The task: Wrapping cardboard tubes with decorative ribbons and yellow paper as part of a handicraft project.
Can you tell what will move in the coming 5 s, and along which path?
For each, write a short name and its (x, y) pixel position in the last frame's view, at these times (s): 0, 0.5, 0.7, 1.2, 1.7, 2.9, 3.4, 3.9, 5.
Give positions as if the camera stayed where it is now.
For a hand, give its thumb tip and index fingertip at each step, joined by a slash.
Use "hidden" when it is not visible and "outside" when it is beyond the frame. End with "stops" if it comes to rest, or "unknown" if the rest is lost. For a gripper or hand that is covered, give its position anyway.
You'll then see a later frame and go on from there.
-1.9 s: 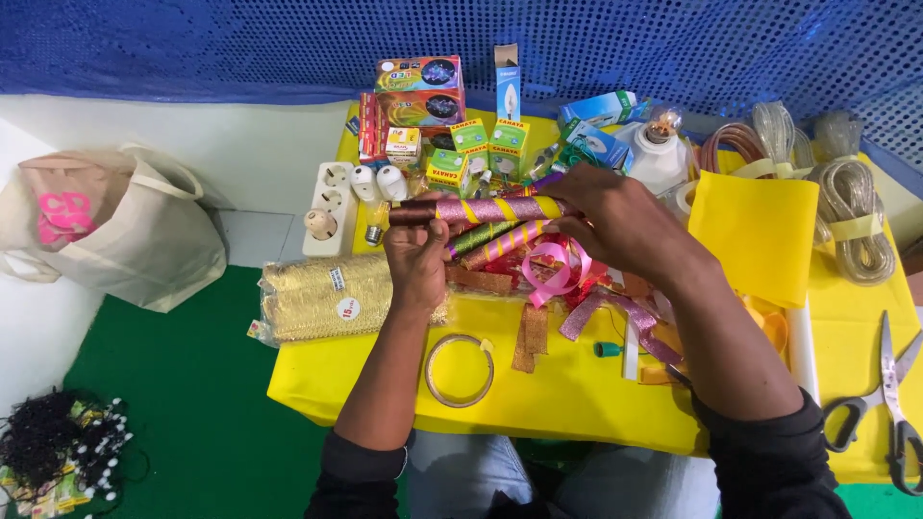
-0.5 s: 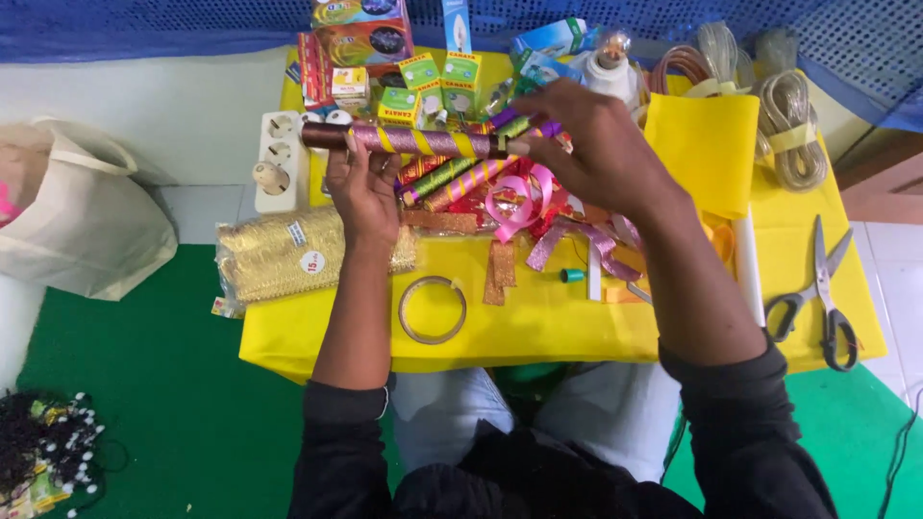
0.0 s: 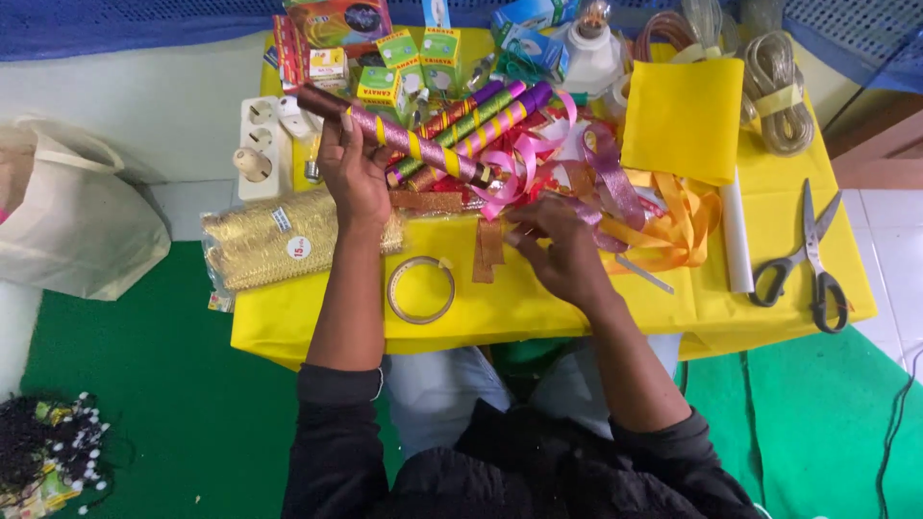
pink and yellow striped tube with brown ends: (395, 137) (398, 141) (397, 144) (382, 142) (378, 145) (404, 253) (390, 264) stops
left hand: (348, 120)/(353, 108) (351, 123)/(356, 115) (349, 122)/(352, 116) (342, 120)/(339, 112) (363, 125)/(353, 113) (428, 250)/(431, 229) (436, 277)/(457, 274) (451, 276)/(450, 273) (440, 265)/(436, 259)
right hand: (509, 237)/(506, 214) (503, 250)/(494, 238) (509, 243)/(498, 239) (521, 235)/(511, 235) (547, 227)/(543, 229) (545, 233)/(536, 237) (543, 235)/(533, 239) (539, 236)/(530, 240) (795, 217)/(805, 205)

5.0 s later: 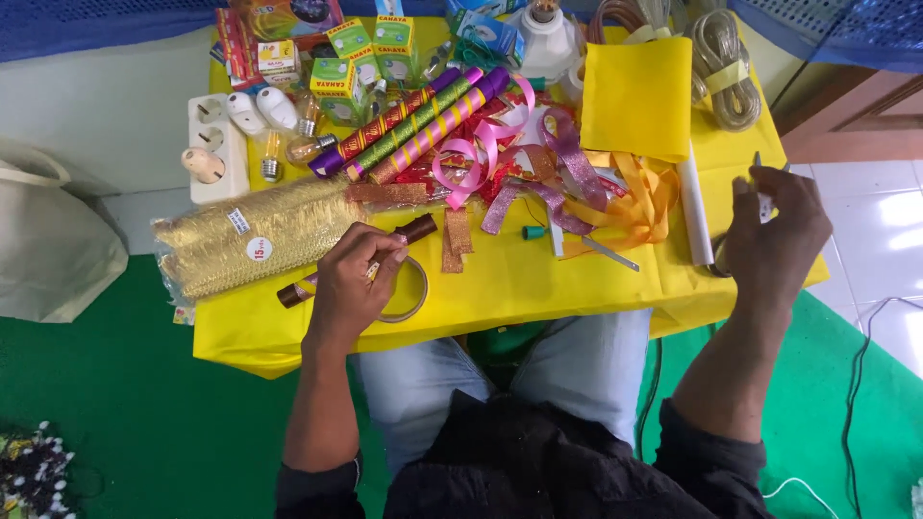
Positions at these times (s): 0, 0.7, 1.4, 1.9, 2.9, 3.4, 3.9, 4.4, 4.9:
white tube: (694, 203) (749, 171) (465, 65) (456, 145) (453, 136) (451, 160) (455, 167) (427, 140) (391, 132)
left hand: (404, 252)/(400, 246) (422, 229)/(419, 226) (430, 140)/(430, 138) (434, 159)/(446, 147) (447, 167)/(449, 133) (448, 155)/(462, 140) (448, 163)/(465, 151) (422, 133)/(436, 123) (379, 109)/(394, 112)
right hand: (746, 183)/(753, 171) (759, 197)/(766, 168) (475, 131)/(484, 92) (466, 177)/(465, 140) (468, 165)/(471, 138) (484, 152)/(478, 142) (487, 139)/(481, 146) (487, 140)/(484, 147) (476, 219)/(468, 219)

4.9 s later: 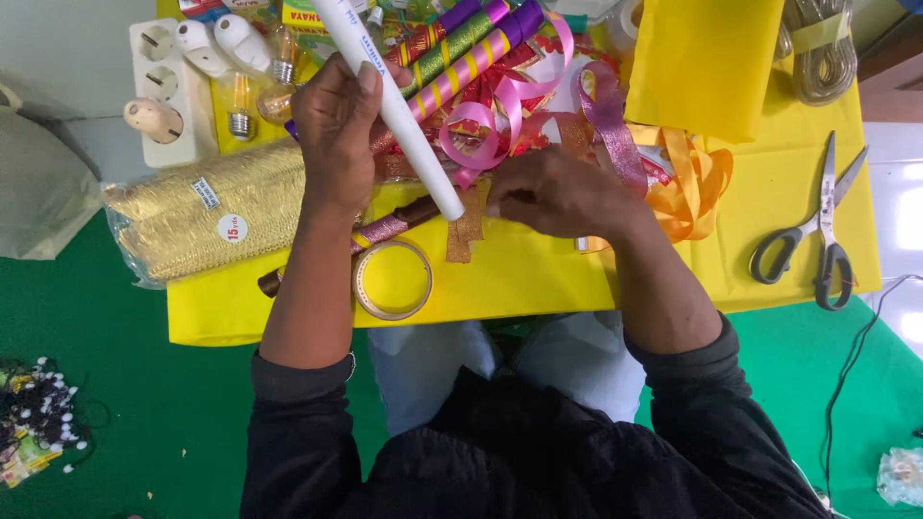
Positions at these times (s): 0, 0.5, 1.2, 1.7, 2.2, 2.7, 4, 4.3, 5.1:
white tube: (389, 101) (393, 99) (397, 98) (389, 101) (380, 125) (388, 128) (353, 122) (335, 117) (402, 193)
purple glitter ribbon: (613, 133) (613, 133) (590, 101) (566, 126) (580, 119) (593, 119) (481, 132) (512, 118) (421, 120)
left hand: (374, 76)/(394, 76) (379, 78)/(396, 76) (384, 75)/(398, 77) (376, 68)/(398, 70) (377, 71)/(415, 76) (410, 93)/(423, 72) (393, 98)/(386, 70) (349, 82)/(352, 68) (434, 177)/(451, 154)
right hand: (491, 211)/(481, 208) (495, 187)/(480, 181) (540, 178)/(543, 147) (562, 84)/(560, 87) (489, 48)/(500, 48) (497, 45)/(517, 61) (503, 139)/(465, 127) (493, 102)/(489, 102) (450, 125)/(443, 135)

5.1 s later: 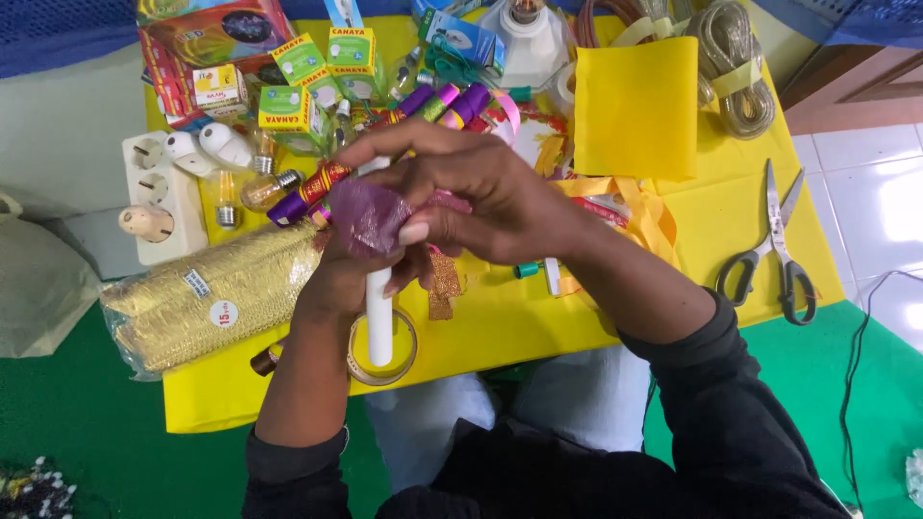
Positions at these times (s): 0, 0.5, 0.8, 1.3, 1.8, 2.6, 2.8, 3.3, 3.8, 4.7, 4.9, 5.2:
white tube: (378, 267) (313, 224) (267, 220) (241, 222) (269, 202) (286, 200) (277, 196) (258, 194) (266, 204) (278, 195) (267, 190) (278, 204)
purple glitter ribbon: (378, 216) (432, 167) (449, 158) (482, 130) (459, 105) (425, 138) (418, 136) (401, 137) (388, 143) (334, 150) (327, 145) (336, 148)
yellow sheet: (636, 108) (636, 108) (636, 108) (636, 108) (636, 108) (632, 103) (629, 104) (671, 82) (542, 68) (465, 142) stops
left hand: (405, 250)/(419, 226) (340, 221)/(332, 133) (268, 205)/(257, 122) (232, 206)/(210, 125) (283, 175)/(273, 118) (283, 162)/(276, 122) (266, 160)/(264, 124) (243, 154)/(224, 121) (234, 165)/(232, 125) (229, 168)/(260, 162) (212, 179)/(228, 144) (240, 169)/(298, 178)
right hand: (402, 221)/(398, 227) (468, 194)/(461, 186) (495, 178)/(489, 165) (575, 97)/(569, 89) (529, 51)/(523, 56) (566, 167)/(584, 127) (592, 146)/(588, 133) (699, 2)/(704, 37) outside (527, 62)/(529, 44) (525, 67)/(527, 50) (531, 77)/(536, 63)

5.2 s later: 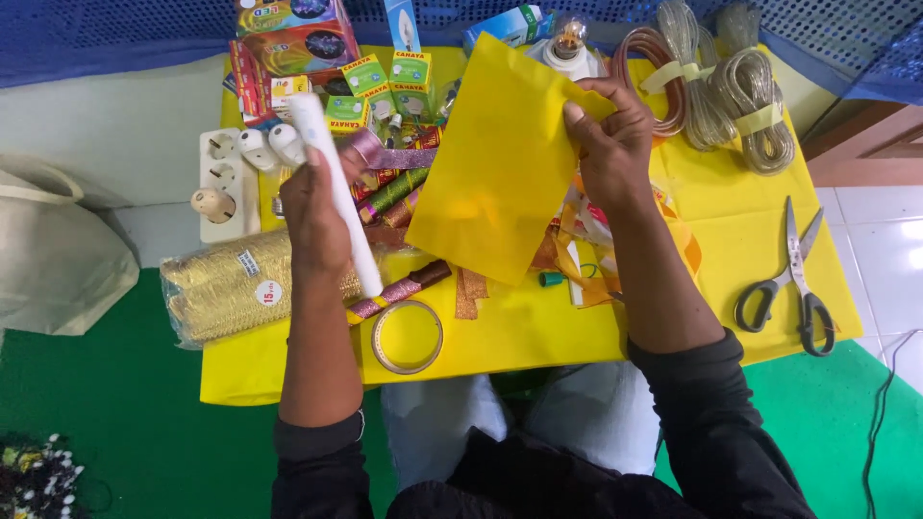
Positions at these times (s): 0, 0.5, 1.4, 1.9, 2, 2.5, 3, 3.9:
white tube: (337, 195) (336, 200) (440, 177) (401, 150) (391, 148) (414, 170) (388, 166) (392, 164)
purple glitter ribbon: (387, 156) (357, 148) (310, 185) stops
yellow sheet: (502, 156) (505, 166) (510, 177) (486, 161) (473, 166) (483, 173) (454, 161) (419, 134)
left hand: (312, 159)/(356, 175) (342, 162)/(328, 164) (446, 150)/(461, 173) (396, 128)/(412, 109) (373, 125)/(401, 108) (407, 128)/(428, 125) (347, 118)/(359, 115) (328, 123)/(334, 123)
right hand: (568, 104)/(574, 93) (562, 114)/(564, 101) (557, 118)/(552, 111) (546, 135)/(528, 113) (539, 153)/(503, 132) (555, 152)/(512, 102) (532, 231)/(537, 206) (468, 193)/(461, 173)

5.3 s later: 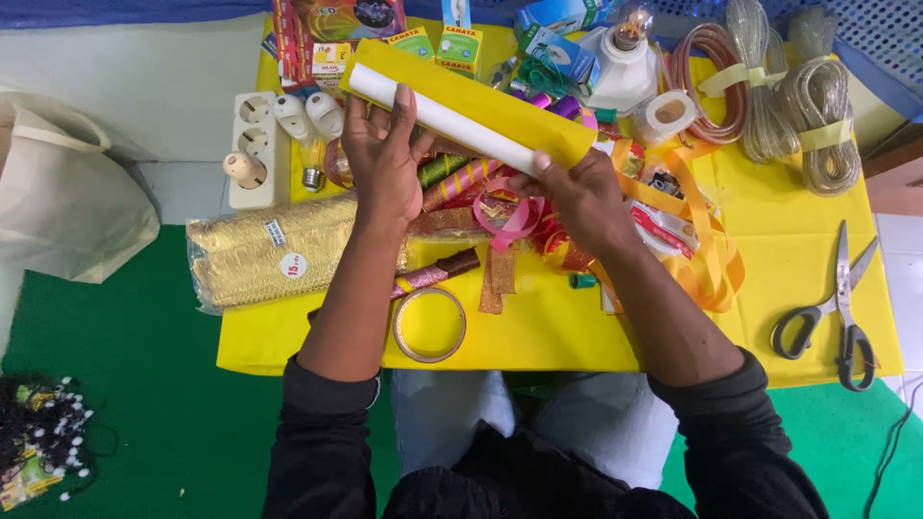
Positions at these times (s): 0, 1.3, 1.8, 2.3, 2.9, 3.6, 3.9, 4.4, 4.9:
white tube: (447, 123) (465, 125) (456, 123) (459, 128) (452, 129) (454, 129) (473, 107) (468, 122) (456, 121)
yellow sheet: (473, 105) (479, 105) (471, 102) (466, 110) (456, 112) (458, 109) (471, 83) (466, 98) (455, 106)
left hand: (404, 93)/(381, 70) (433, 112)/(403, 80) (427, 112)/(376, 80) (405, 104)/(333, 102) (393, 101)/(321, 106) (398, 104)/(328, 103) (424, 133)/(368, 76) (455, 124)/(413, 83) (438, 111)/(396, 84)
right hand: (535, 159)/(519, 163) (545, 153)/(527, 144) (542, 155)/(533, 124) (549, 150)/(543, 120) (522, 174)/(522, 134) (528, 165)/(529, 133) (556, 142)/(556, 113) (551, 149)/(549, 116) (533, 166)/(531, 135)

